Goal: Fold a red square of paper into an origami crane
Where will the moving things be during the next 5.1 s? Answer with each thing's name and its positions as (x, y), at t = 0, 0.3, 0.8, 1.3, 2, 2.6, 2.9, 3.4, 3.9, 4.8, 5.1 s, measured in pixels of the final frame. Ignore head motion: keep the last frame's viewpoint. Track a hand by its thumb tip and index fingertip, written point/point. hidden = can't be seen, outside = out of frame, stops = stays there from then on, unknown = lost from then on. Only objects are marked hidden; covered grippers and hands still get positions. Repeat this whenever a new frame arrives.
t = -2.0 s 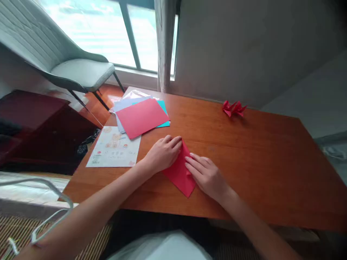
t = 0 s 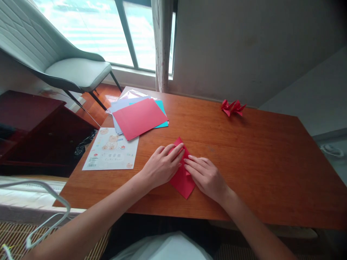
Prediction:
left hand: (180, 163)/(185, 152) (185, 170)/(187, 152) (184, 170)/(185, 152) (183, 169)/(186, 153) (172, 156)/(182, 147) (183, 167)/(186, 153) stops
right hand: (190, 172)/(183, 167) (191, 173)/(183, 168) (191, 173)/(183, 168) (191, 174)/(182, 169) (192, 174)/(183, 168) (190, 179)/(184, 169) (187, 142)/(185, 142) (183, 139)/(182, 141) stops

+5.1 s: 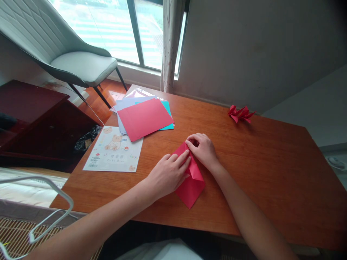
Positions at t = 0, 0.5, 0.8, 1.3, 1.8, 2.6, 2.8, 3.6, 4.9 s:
right hand: (187, 141)/(187, 143) (188, 141)/(188, 144) (187, 140)/(187, 143) (186, 140)/(188, 143) (188, 146)/(190, 146) (185, 143)/(191, 143) (186, 145)/(191, 144) (193, 156)/(195, 150) (192, 154)/(196, 150)

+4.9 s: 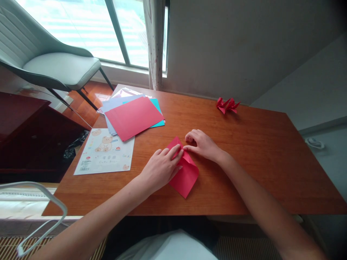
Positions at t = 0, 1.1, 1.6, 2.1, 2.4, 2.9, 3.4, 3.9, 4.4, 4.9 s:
red creased origami paper: (182, 169) (181, 168) (182, 168) (182, 167) (181, 165) (181, 164) (180, 162) (180, 164) (181, 163) (182, 161)
left hand: (181, 165)/(184, 152) (180, 165)/(184, 152) (181, 165)/(184, 150) (177, 161)/(181, 151) (171, 154)/(174, 145) (171, 153)/(173, 141) (169, 149)/(170, 142) (171, 152)/(172, 144) (170, 151)/(167, 146) (170, 152)/(165, 150)
right hand: (184, 148)/(188, 144) (186, 150)/(193, 147) (195, 148)/(190, 146) (197, 151)/(195, 146) (198, 151)/(193, 147) (187, 144)/(183, 140) (190, 147)/(189, 137) (191, 149)/(190, 139) (190, 147)/(188, 140) (191, 145)/(190, 137)

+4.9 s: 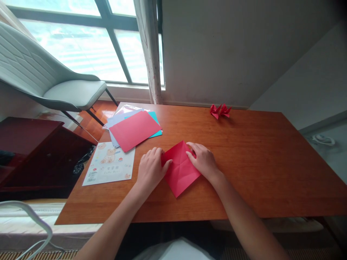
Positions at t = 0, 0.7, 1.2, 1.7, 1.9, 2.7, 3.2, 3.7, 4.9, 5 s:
left hand: (168, 159)/(163, 158) (172, 160)/(178, 147) (173, 165)/(182, 151) (174, 167)/(185, 153) (174, 169)/(184, 156) (179, 171)/(185, 156) stops
right hand: (188, 151)/(186, 144) (187, 156)/(180, 148) (187, 155)/(180, 148) (190, 154)/(182, 146) (189, 154)/(182, 146) (189, 154)/(182, 144) (187, 154)/(182, 144) (186, 152)/(182, 142) stops

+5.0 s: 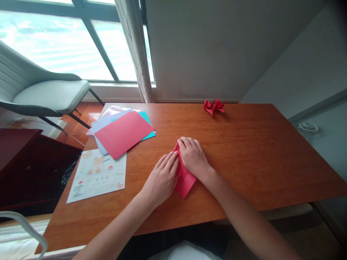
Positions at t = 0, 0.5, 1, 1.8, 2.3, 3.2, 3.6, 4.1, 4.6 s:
right hand: (181, 149)/(178, 140) (181, 150)/(177, 141) (181, 150)/(177, 140) (181, 150)/(176, 144) (179, 146)/(174, 146) (172, 155)/(169, 132) (176, 140)/(176, 132) (174, 155)/(169, 131) (178, 139)/(175, 126)

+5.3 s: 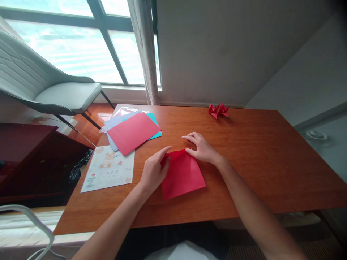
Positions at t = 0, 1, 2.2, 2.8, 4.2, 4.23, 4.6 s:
left hand: (166, 159)/(172, 148) (170, 161)/(177, 153) (173, 157)/(175, 149) (174, 156)/(175, 146) (173, 156)/(175, 147) (173, 157)/(175, 147) (177, 162)/(180, 150)
right hand: (186, 150)/(181, 140) (192, 156)/(193, 156) (191, 167)/(182, 162) (190, 166)/(180, 163) (185, 170)/(179, 167) stops

